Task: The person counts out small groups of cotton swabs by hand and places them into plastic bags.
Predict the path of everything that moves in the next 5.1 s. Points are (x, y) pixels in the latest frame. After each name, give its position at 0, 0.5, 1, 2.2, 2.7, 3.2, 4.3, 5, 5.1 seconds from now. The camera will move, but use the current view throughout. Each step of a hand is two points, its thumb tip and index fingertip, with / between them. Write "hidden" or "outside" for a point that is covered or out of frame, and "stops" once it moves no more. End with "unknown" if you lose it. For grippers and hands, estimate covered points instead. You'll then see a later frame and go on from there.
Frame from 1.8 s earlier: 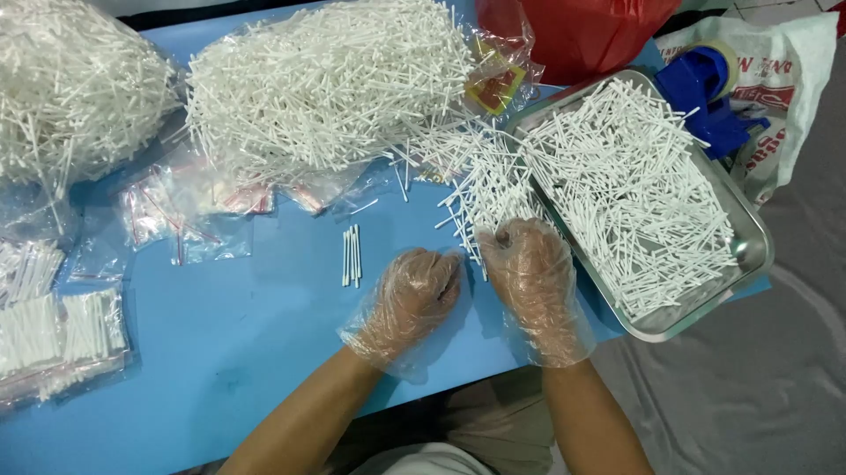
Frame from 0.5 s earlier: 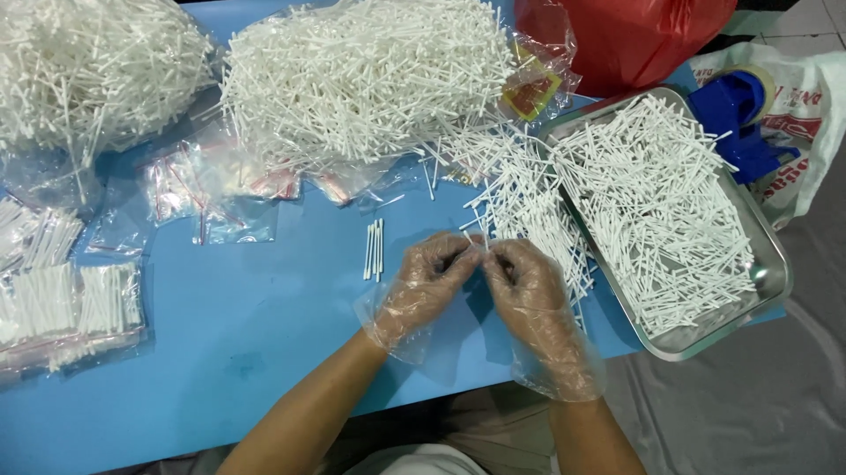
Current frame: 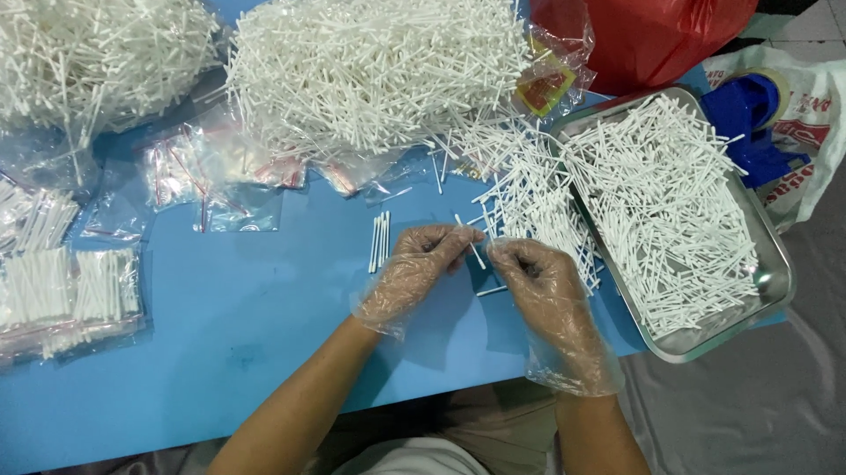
small bunch of cotton swabs: (469, 241) (476, 247) (468, 243) (473, 254) (471, 253) (452, 228) (454, 233) (447, 222) (447, 222)
left hand: (472, 226)/(476, 254) (482, 240)/(487, 249) (473, 234)/(479, 249) (476, 245)/(480, 264) (477, 246)/(479, 258) (455, 229)/(461, 244) (464, 230)/(465, 237) (454, 218)/(462, 229) (454, 218)/(464, 228)
right hand: (494, 254)/(491, 270) (493, 258)/(494, 264) (504, 277)/(503, 276) (481, 250)/(485, 248) (479, 262)/(472, 248) (493, 219)/(479, 212) (491, 222)/(504, 217) (452, 241)/(453, 232) (450, 239)/(453, 233)

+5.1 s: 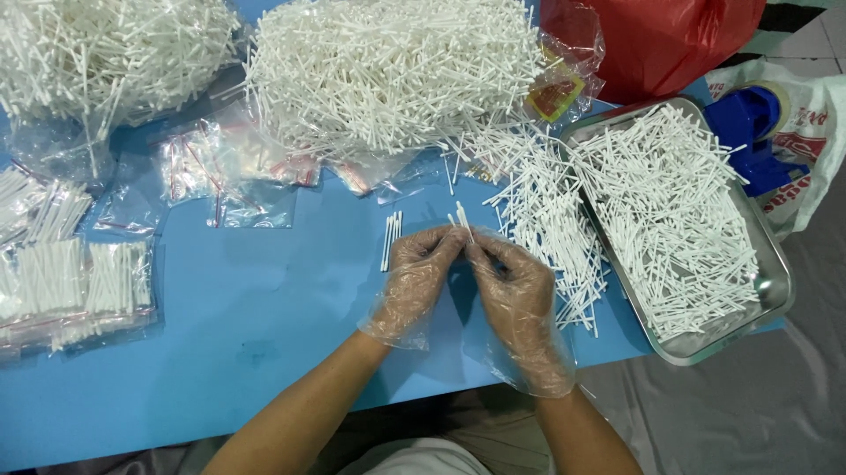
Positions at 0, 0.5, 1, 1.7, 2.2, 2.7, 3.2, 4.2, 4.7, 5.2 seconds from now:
small bunch of cotton swabs: (463, 227) (462, 237) (466, 237) (466, 237) (469, 240) (466, 238) (487, 259) (483, 262) (479, 264) (415, 232)
left hand: (469, 223)/(478, 234) (473, 229)/(479, 234) (474, 234)/(483, 241) (474, 232)/(483, 238) (476, 229)/(487, 237) (472, 229)/(481, 235) (490, 255)/(501, 264) (491, 262)/(502, 262) (481, 266)/(484, 269) (391, 256)/(370, 256)
right hand: (467, 244)/(469, 238) (491, 243)/(497, 235) (519, 227)/(528, 212) (548, 226)/(552, 224) (534, 245)/(542, 246) (518, 258)/(521, 260) (508, 246)/(509, 246) (483, 241)/(483, 277) (473, 240)/(479, 265) (412, 211)/(419, 220)

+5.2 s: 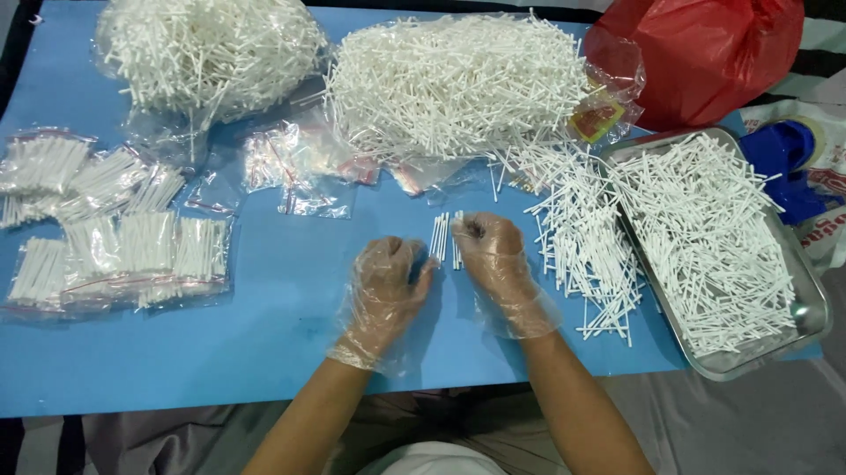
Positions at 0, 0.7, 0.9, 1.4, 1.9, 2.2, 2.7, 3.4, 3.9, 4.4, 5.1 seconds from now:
small bunch of cotton swabs: hidden hidden hidden hidden hidden hidden hidden (555, 254) (544, 240) (560, 272) (559, 262)
left hand: (439, 256)/(420, 256) (466, 262)/(433, 256) (499, 285)/(488, 284) (553, 235)/(556, 246) (548, 240)/(546, 248) (548, 241)/(543, 253) (565, 247)/(558, 258) (568, 239)/(563, 272) (553, 223)/(558, 239) (561, 279)/(561, 288) (571, 263)/(565, 274)
right hand: (456, 221)/(461, 230) (474, 258)/(474, 253) (532, 269)/(535, 256) (589, 243)/(588, 222) (580, 221)/(579, 222) (585, 226)/(582, 227) (635, 236)/(637, 229) (564, 278)/(568, 274) (582, 278)/(583, 271) (570, 270)/(567, 266) (566, 287)/(557, 289)

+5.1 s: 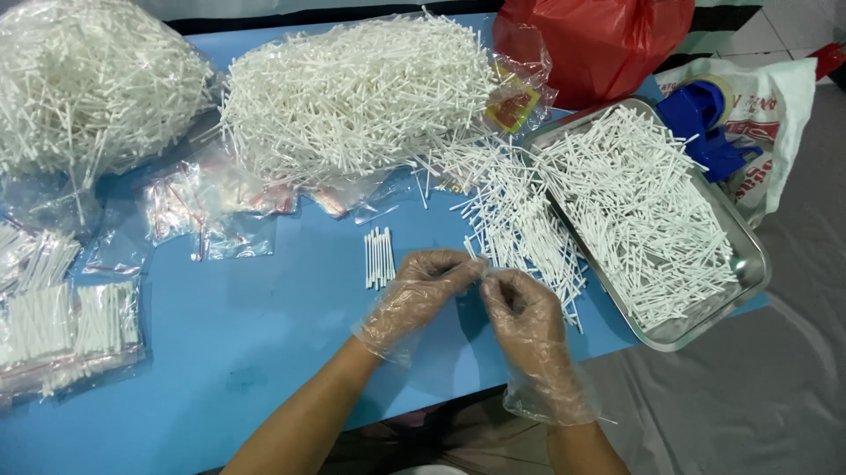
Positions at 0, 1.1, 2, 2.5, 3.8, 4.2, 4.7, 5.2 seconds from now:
small bunch of cotton swabs: (475, 260) (460, 251) (458, 251) (459, 250) (459, 248) (464, 254) (475, 262) (462, 250)
left hand: (483, 260)/(482, 271) (463, 249)/(469, 264) (463, 248)/(467, 260) (460, 247)/(466, 259) (472, 249)/(474, 253) (477, 254)/(478, 259) (484, 268)/(483, 268) (469, 260)/(472, 258)
right hand: (487, 284)/(480, 287) (497, 226)/(496, 226) (503, 214)/(502, 219) (473, 236)/(472, 244) (507, 295)/(503, 293) (497, 284)/(487, 282) (483, 257)/(483, 261) (493, 236)/(493, 228)

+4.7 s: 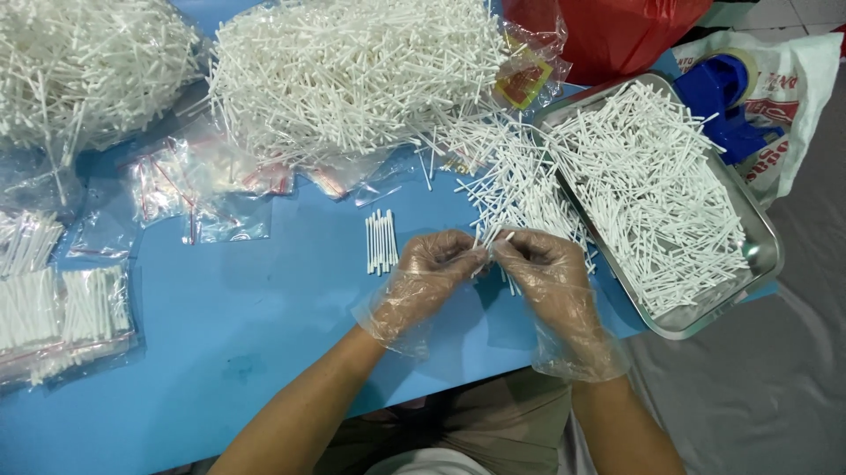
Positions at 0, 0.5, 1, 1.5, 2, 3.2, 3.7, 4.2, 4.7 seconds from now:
small bunch of cotton swabs: (481, 248) (468, 236) (456, 223) (443, 215) (464, 233) (457, 223) (461, 227) (469, 229) (423, 237)
left hand: (491, 255)/(490, 255) (475, 247)/(478, 244) (462, 230)/(464, 231) (448, 221)/(453, 223) (473, 235)/(477, 240) (460, 224)/(466, 233) (469, 227)/(467, 233) (473, 236)/(472, 250) (367, 253)/(353, 239)
right hand: (490, 243)/(490, 247) (501, 220)/(501, 212) (501, 255)/(477, 247) (489, 235)/(475, 234) (504, 212)/(501, 223) (498, 236)/(496, 231) (467, 224)/(467, 231) (471, 221)/(467, 235) (421, 238)/(423, 248)

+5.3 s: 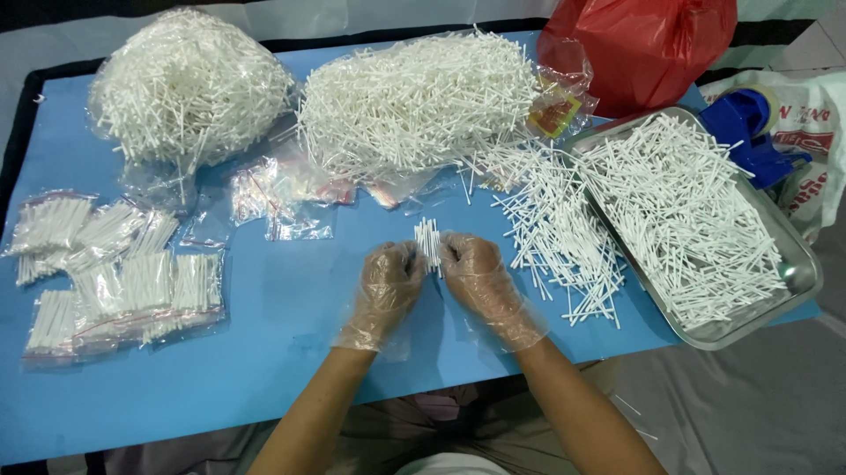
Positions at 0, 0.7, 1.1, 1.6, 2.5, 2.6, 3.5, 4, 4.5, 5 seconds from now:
row of white cotton swabs: (427, 245) (427, 247) (427, 245) (429, 246) (421, 242) (421, 242) (426, 219) stops
white cotton swab: hidden hidden hidden hidden hidden hidden hidden hidden (526, 210) (507, 232)
left hand: (426, 255)/(412, 267) (438, 294)/(409, 215) (439, 290)/(407, 215) (441, 299)/(423, 219) (437, 289)/(419, 213) (434, 289)/(419, 218) (489, 247)/(488, 234) (462, 231)/(462, 224) (462, 235)/(467, 234) (484, 248)/(487, 226)
right hand: (442, 248)/(441, 249) (443, 245)/(438, 249) (447, 242)/(438, 242) (443, 246)/(435, 243) (444, 243)/(439, 237) (444, 244)/(439, 238) (525, 251)/(512, 239) (526, 246)/(508, 250) (521, 214)/(520, 207) (510, 229)/(506, 229)

